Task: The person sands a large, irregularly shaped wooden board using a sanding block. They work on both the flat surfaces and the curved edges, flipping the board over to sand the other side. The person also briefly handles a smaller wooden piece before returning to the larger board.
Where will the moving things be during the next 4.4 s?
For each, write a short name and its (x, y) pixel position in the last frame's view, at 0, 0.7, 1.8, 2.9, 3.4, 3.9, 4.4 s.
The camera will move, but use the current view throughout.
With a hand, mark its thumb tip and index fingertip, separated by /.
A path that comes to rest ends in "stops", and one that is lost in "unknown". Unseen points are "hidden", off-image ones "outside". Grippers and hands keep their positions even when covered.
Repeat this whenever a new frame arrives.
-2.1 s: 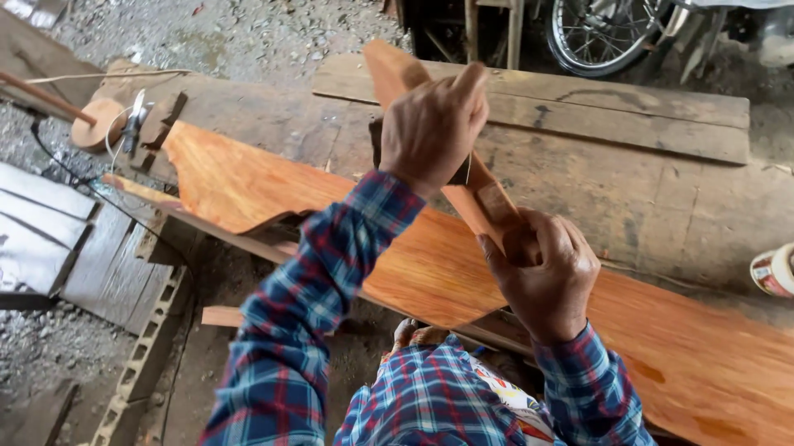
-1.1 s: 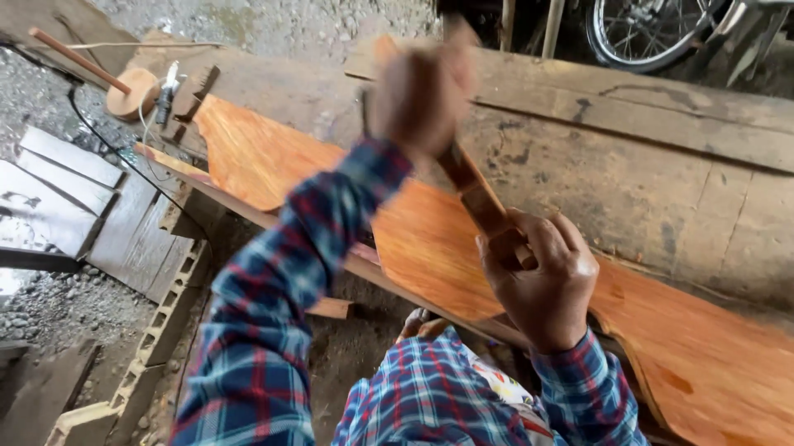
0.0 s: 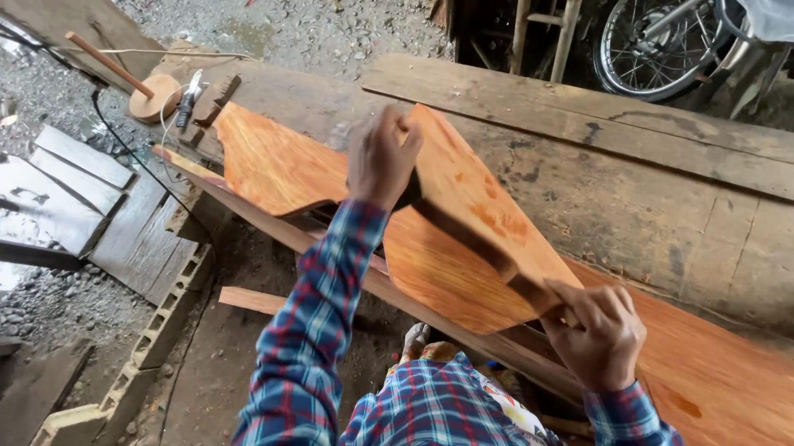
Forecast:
short scalloped wooden board: (478, 217) (493, 232) (524, 187) (537, 180) (529, 182) stops
dark sanding block: (403, 188) (402, 274) (413, 310) (492, 171) (503, 169) (559, 175) (454, 126)
left hand: (415, 126)/(401, 133) (418, 228)/(403, 241) (438, 268)/(429, 287) (492, 132)/(476, 144) (514, 182)/(503, 155) (579, 193)/(582, 167) (460, 138)/(459, 125)
right hand: (547, 289)/(549, 283) (603, 310)/(593, 285) (686, 206)/(657, 178) (671, 185)/(689, 159) (656, 156)/(672, 143) (658, 155)/(670, 142) (662, 158)/(663, 152)

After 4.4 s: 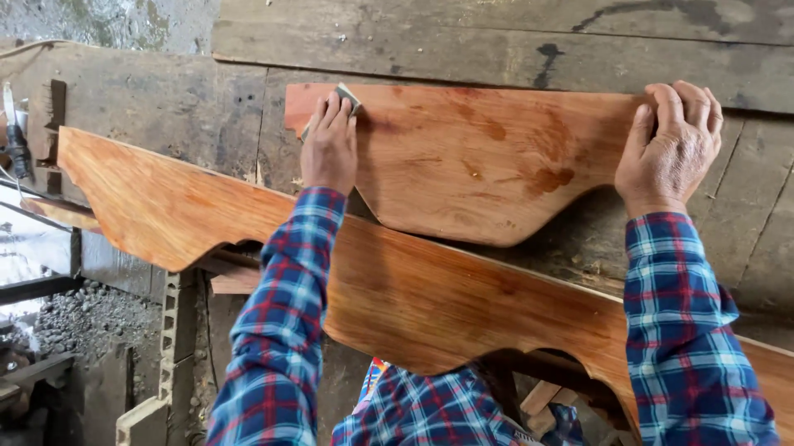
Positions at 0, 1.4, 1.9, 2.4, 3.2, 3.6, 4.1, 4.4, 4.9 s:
short scalloped wooden board: (469, 155) (472, 157) (496, 164) (497, 164) (486, 144) (486, 144) (483, 142) (482, 151) (466, 146)
dark sanding block: (337, 109) (565, 154) (389, 79) (330, 96) (460, 217) (451, 217) (459, 210) (515, 202) (417, 184)
left hand: (352, 122)/(346, 101) (581, 173)/(587, 147) (402, 86)/(402, 68) (353, 110)/(347, 88) (369, 255)/(361, 233) (361, 223)/(359, 206) (415, 116)/(403, 89) (413, 116)/(402, 90) (349, 115)/(343, 89)
right hand: (645, 107)/(647, 91) (678, 142)/(664, 141) (683, 140)/(670, 138) (692, 138)/(679, 135) (578, 176)/(622, 145) (435, 192)/(452, 182) (455, 170)/(471, 193) (508, 157)/(521, 175) (401, 152)/(419, 159)

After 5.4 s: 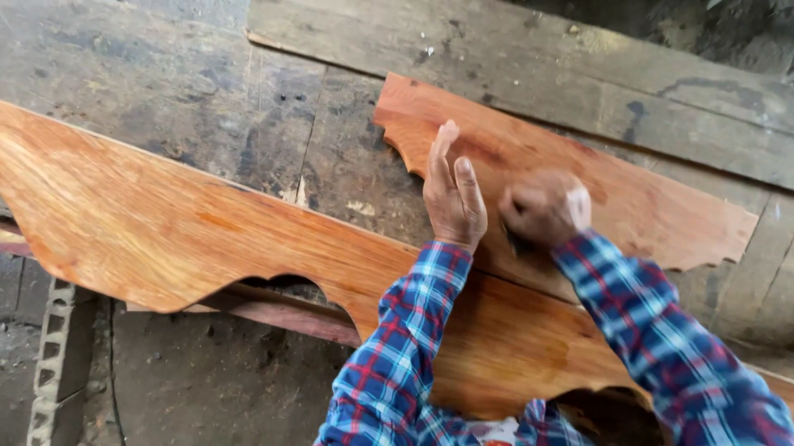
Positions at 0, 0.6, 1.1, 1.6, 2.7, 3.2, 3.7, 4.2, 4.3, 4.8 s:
short scalloped wooden board: (556, 192) (549, 194) (552, 196) (550, 194) (556, 188) (596, 194) (561, 229) (464, 328) (459, 321) (446, 323)
dark sanding block: (524, 233) (501, 237) (563, 292) (501, 218) (444, 196) (460, 201) (454, 261) (364, 371) (356, 374) (343, 390)
left hand: (462, 162)/(452, 128) (468, 170)/(447, 130) (470, 170)/(450, 133) (473, 171)/(452, 131) (429, 181)/(424, 168) (442, 184)/(427, 184) (430, 243)/(431, 229) (341, 361)/(336, 340) (334, 360)/(330, 342) (319, 379)/(320, 358)
right hand: (505, 196)/(521, 211) (485, 210)/(496, 214) (535, 247)/(549, 259) (482, 169)/(499, 188) (763, 224)/(760, 222) unknown

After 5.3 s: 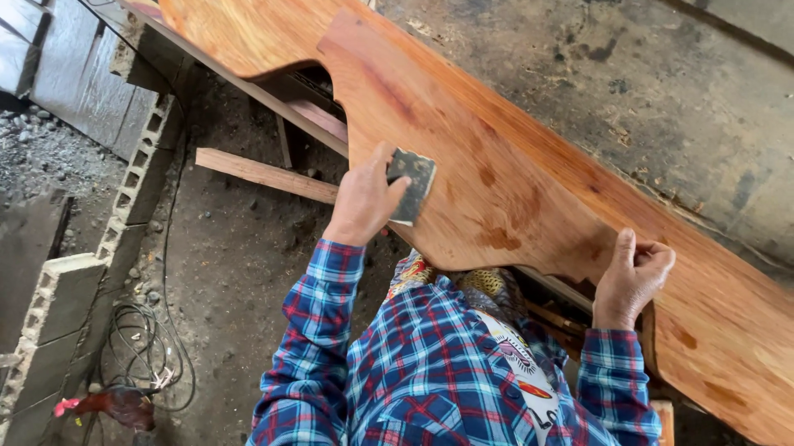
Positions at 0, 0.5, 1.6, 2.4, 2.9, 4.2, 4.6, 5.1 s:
short scalloped wooden board: (462, 171) (459, 181) (454, 160) (437, 150) (436, 137) (438, 126) (435, 134) (436, 140)
dark sanding block: (407, 186) (427, 195) (439, 195) (445, 211) (426, 165) (411, 154) (346, 55) (412, 154)
left hand: (406, 181)/(394, 157) (429, 162)/(413, 171) (456, 156)/(436, 169) (442, 166)/(430, 178) (424, 121)/(418, 122) (397, 103)/(396, 109) (332, 11)/(328, 2) (406, 101)/(405, 99)
right hand: (632, 230)/(639, 250) (650, 234)/(677, 244) (535, 282)/(570, 215) (503, 239)/(548, 178) (500, 195)/(527, 151) (520, 175)/(525, 148) stops

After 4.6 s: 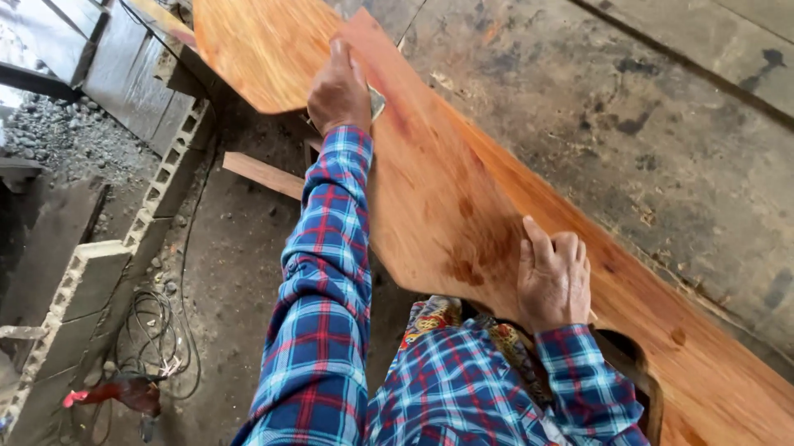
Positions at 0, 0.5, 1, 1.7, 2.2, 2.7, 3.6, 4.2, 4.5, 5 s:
short scalloped wooden board: (440, 192) (440, 201) (443, 184) (443, 193) (451, 175) (454, 169) (448, 163) (455, 177) stops
dark sanding block: (360, 103) (415, 209) (358, 56) (391, 115) (366, 56) (431, 188) (467, 249) (390, 137) (441, 225) (378, 116)
left hand: (349, 61)/(346, 52) (414, 157)/(413, 155) (341, 12)/(336, 6) (390, 68)/(386, 50) (357, 18)/(348, 26) (423, 136)/(422, 111) (466, 196)/(466, 192) (379, 97)/(376, 92) (439, 179)/(437, 173) (368, 76)/(363, 65)
right hand: (525, 246)/(528, 221) (529, 249)/(532, 223) (530, 241)/(533, 214) (536, 245)/(537, 215) (562, 209)/(565, 183) (521, 257)/(554, 199) (502, 289)/(571, 216) (505, 289)/(562, 218) (510, 290)/(564, 220) (504, 285)/(559, 218)

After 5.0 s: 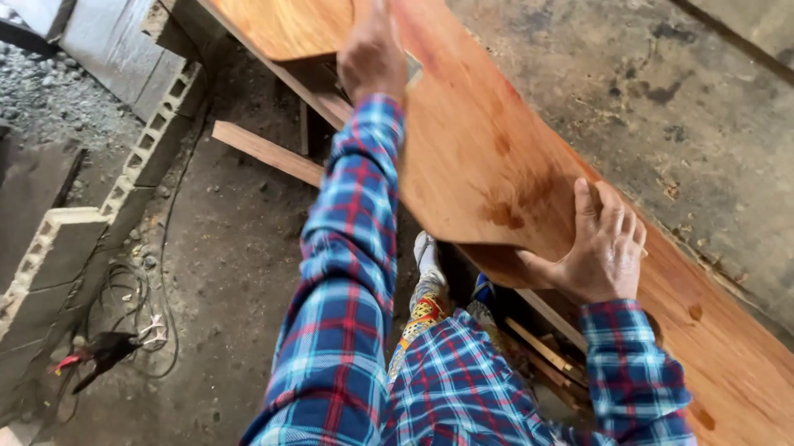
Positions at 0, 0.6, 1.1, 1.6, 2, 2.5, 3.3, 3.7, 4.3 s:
short scalloped wooden board: (475, 130) (477, 129) (469, 130) (481, 119) (478, 118) (477, 125) (483, 122) (477, 123) (496, 129)
dark sanding block: (397, 69) (418, 74) outside (492, 216) (437, 116) (430, 102) (417, 80) outside (487, 231)
left hand: (390, 23)/(386, 11) (418, 21)/(417, 1) outside (495, 161)/(495, 156) (440, 66)/(434, 42) unknown
right hand: (522, 250)/(586, 179) (523, 255)/(587, 180) (518, 252)/(570, 179) (535, 252)/(587, 176) (529, 250)/(583, 176) (520, 248)/(574, 174) (531, 249)/(586, 175) (527, 250)/(579, 173) (521, 267)/(598, 205)

